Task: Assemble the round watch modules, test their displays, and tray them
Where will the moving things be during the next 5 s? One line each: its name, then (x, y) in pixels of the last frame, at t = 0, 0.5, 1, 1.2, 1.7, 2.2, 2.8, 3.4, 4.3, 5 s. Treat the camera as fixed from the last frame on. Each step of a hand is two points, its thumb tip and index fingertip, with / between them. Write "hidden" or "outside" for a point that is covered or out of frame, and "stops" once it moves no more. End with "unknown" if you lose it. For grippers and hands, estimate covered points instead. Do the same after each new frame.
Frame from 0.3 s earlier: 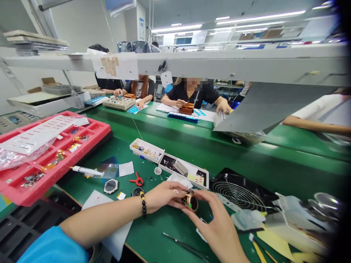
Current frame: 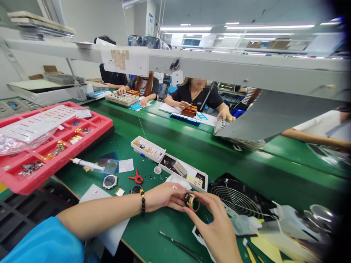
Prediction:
round gold watch module: (192, 202) (194, 202) (185, 198) (184, 197) (181, 191) (187, 184) (198, 190) (198, 193) (199, 191) (198, 190)
left hand: (191, 193)/(192, 195) (191, 195)/(193, 198) (191, 200)/(192, 192) (186, 200)/(190, 190) (176, 197)/(184, 183) (194, 199)/(190, 176) (194, 197)/(199, 181) (193, 198)/(205, 187) (200, 207)/(204, 188) unknown
right hand: (189, 206)/(194, 194) (190, 205)/(195, 194) (190, 200)/(189, 193) (188, 199)/(186, 199) (188, 196)/(186, 196) (206, 191)/(184, 187) (215, 195)/(200, 190) (208, 200)/(197, 186) unknown

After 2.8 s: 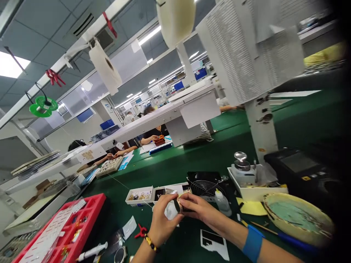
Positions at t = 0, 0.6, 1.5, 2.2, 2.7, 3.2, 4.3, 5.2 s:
left hand: (182, 214)/(178, 197) (181, 215)/(177, 198) (193, 220)/(182, 200) unknown
right hand: (180, 199)/(179, 203) (179, 207)/(177, 202) unknown

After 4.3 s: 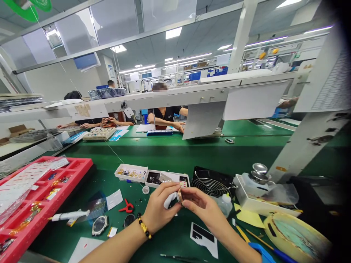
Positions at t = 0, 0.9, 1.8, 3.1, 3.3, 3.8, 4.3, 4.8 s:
left hand: (180, 203)/(182, 187) (176, 200)/(179, 186) (178, 195)/(172, 196) (178, 201)/(177, 194) (177, 201)/(178, 199) (176, 203)/(176, 191) (183, 208)/(180, 190) (183, 206)/(181, 186)
right hand: (182, 200)/(180, 191) (182, 196)/(175, 191) (183, 193)/(181, 191) (184, 194)/(182, 196) (187, 198)/(183, 198) (186, 202)/(182, 199) (188, 204)/(184, 204) (185, 200)/(187, 205)

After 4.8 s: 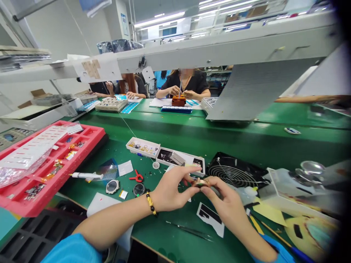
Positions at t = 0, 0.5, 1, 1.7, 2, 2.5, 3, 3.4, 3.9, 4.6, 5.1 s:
round gold watch module: (199, 180) (195, 186) (193, 180) (194, 181) (193, 179) (190, 178) (192, 178) (193, 179) (187, 169) (187, 169) (189, 173)
metal tweezers: (189, 231) (189, 231) (189, 231) (189, 231) (189, 231) (189, 231) (189, 231) (189, 231) (189, 231) (208, 204) (238, 183)
left hand: (199, 189)/(201, 170) (198, 192)/(204, 178) (196, 191)/(194, 172) (195, 192)/(197, 173) (192, 188)/(195, 172) (186, 181)/(195, 170) (190, 185)/(197, 174) (187, 185)/(193, 173) (184, 176)/(187, 163) (186, 177)/(189, 162) (189, 179)/(194, 168)
right hand: (200, 184)/(201, 188) (195, 182)/(200, 190) (205, 173)/(185, 174) (204, 174)/(188, 176) (202, 174)/(187, 175) (199, 173)/(182, 170) (196, 180)/(187, 172) (201, 176)/(185, 172) (190, 237)/(190, 220) (204, 210)/(202, 207) (218, 177)/(210, 175)

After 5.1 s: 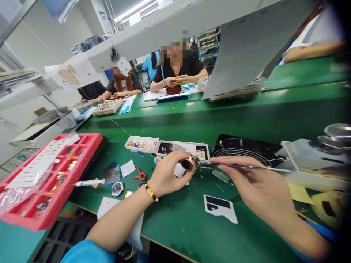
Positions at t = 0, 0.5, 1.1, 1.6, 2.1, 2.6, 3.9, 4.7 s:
metal tweezers: (244, 167) (242, 176) (243, 172) (245, 174) (243, 174) (243, 172) (201, 210) (201, 210)
left hand: (191, 170)/(193, 158) (192, 172)/(195, 160) (193, 171)/(194, 158) (193, 172)/(193, 158) (193, 172)/(193, 158) (192, 172)/(193, 158) (191, 176)/(195, 166) (189, 174)/(191, 159)
right hand: (221, 163)/(213, 162) (219, 170)/(213, 170) (221, 165)/(214, 166) (220, 166)/(215, 167) (218, 168)/(213, 169) (218, 167)/(212, 168) (201, 169)/(194, 173) (209, 165)/(189, 162)

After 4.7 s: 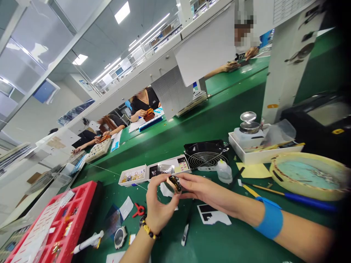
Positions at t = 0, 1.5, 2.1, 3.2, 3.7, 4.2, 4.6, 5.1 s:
round gold watch module: (174, 184) (177, 189) (178, 188) (176, 186) (179, 189) stops
left hand: (174, 191)/(169, 177) (176, 195)/(173, 186) (175, 192)/(174, 186) (176, 192)/(172, 181) (176, 193)/(176, 186) stops
right hand: (178, 178)/(168, 180) (181, 184)/(172, 182) (181, 184)/(174, 183) (177, 178)/(172, 182) (179, 183)/(179, 191) (179, 182)/(181, 191) (179, 182)/(178, 187) (181, 183)/(178, 186)

